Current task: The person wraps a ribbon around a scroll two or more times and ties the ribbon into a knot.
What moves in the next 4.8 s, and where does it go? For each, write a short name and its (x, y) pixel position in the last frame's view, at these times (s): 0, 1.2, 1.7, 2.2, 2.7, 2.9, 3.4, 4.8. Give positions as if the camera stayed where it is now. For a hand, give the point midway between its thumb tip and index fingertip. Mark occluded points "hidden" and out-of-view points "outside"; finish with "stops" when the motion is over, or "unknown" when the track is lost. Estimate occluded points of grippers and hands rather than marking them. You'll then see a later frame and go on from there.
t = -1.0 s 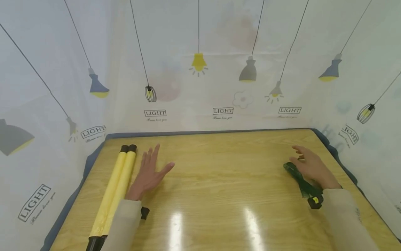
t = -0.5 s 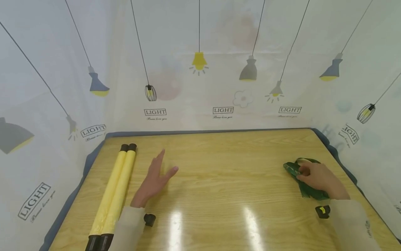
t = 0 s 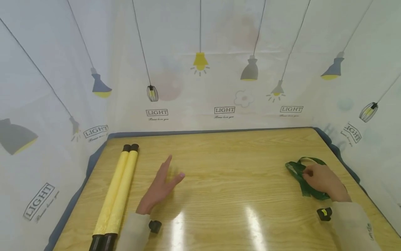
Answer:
green patterned ribbon: (303, 180) (332, 184) (319, 182) (308, 184) (302, 179) (303, 178) (304, 180) (246, 173)
left hand: (179, 162) (193, 165) (200, 162) (211, 159) (222, 163) (221, 169) (215, 171) (191, 162)
right hand: (299, 172) (272, 163) (252, 161) (236, 165) (226, 170) (225, 172) (226, 177) (245, 169)

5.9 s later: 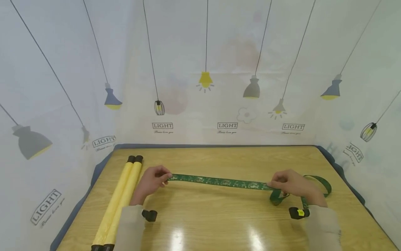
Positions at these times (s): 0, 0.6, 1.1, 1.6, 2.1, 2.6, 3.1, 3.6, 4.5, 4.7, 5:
green patterned ribbon: (254, 185) (251, 187) (249, 182) (245, 188) stops
yellow scroll with dark end caps: (120, 200) (120, 200) (120, 200) (120, 200) (120, 200) (120, 200) (120, 200) (120, 200) (127, 198) (129, 197) (136, 195)
left hand: (173, 173) (166, 173) (159, 177) (157, 182) (155, 183) (155, 179) (151, 171) (139, 173) (135, 175) (136, 173) (144, 172)
right hand: (266, 183) (284, 188) (294, 182) (285, 186) stops

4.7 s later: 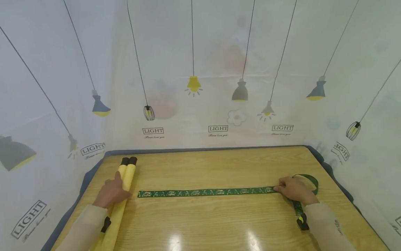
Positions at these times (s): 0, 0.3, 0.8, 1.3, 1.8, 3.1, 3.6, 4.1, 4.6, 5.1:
yellow scroll with dark end caps: (118, 205) (126, 203) (142, 202) (166, 198) (188, 198) (211, 200) stops
left hand: (127, 180) (134, 178) (151, 174) (171, 172) (191, 171) (212, 172) (211, 171) (206, 171) (189, 180) (178, 189)

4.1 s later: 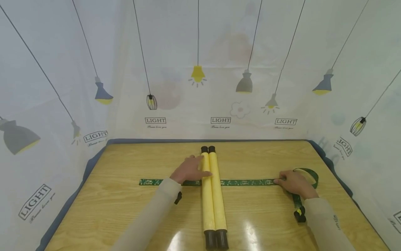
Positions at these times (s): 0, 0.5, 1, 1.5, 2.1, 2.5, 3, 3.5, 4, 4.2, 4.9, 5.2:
green patterned ribbon: (237, 183) (237, 183) (237, 182) (235, 183) (233, 183) (230, 185) (227, 185) (226, 186) stops
left hand: (207, 162) (190, 171) (179, 179) (175, 180) (163, 177) (153, 174) (138, 173) (120, 171) (99, 173) (96, 178) (102, 174) (131, 175)
right hand: (274, 180) (275, 180) (274, 180) (275, 180) (280, 180) (282, 184) (294, 181) (311, 174) (323, 168) (322, 168) (315, 166) (297, 167)

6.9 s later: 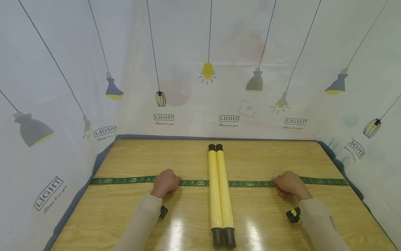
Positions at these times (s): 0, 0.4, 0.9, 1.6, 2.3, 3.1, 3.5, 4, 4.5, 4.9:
green patterned ribbon: (230, 183) (230, 183) (230, 183) (231, 183) (224, 161) (223, 167) (222, 168) (224, 168) (225, 170) (221, 167)
left hand: (180, 181) (180, 175) (192, 163) (209, 161) (221, 165) (220, 169) (217, 166) (216, 163) (216, 161) (217, 159)
right hand: (272, 181) (269, 173) (256, 163) (238, 158) (223, 159) (222, 169) (229, 168) (243, 160) (234, 186) (224, 226)

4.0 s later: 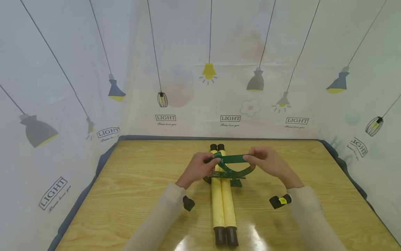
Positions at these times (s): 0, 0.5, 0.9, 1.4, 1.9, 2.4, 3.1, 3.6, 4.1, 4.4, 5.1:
green patterned ribbon: (226, 167) (227, 169) (223, 166) (223, 166) (223, 170) (223, 166) (222, 166) (226, 166) (227, 161) (225, 158) (225, 165)
left hand: (218, 163) (218, 160) (218, 159) (220, 160) (222, 165) (220, 166) (221, 159) (221, 158) (209, 152) (196, 143) (174, 147)
right hand: (245, 159) (235, 184) (226, 225) (234, 162) (221, 170) (223, 169) (230, 160) (235, 166) (252, 159) (261, 154) (278, 157)

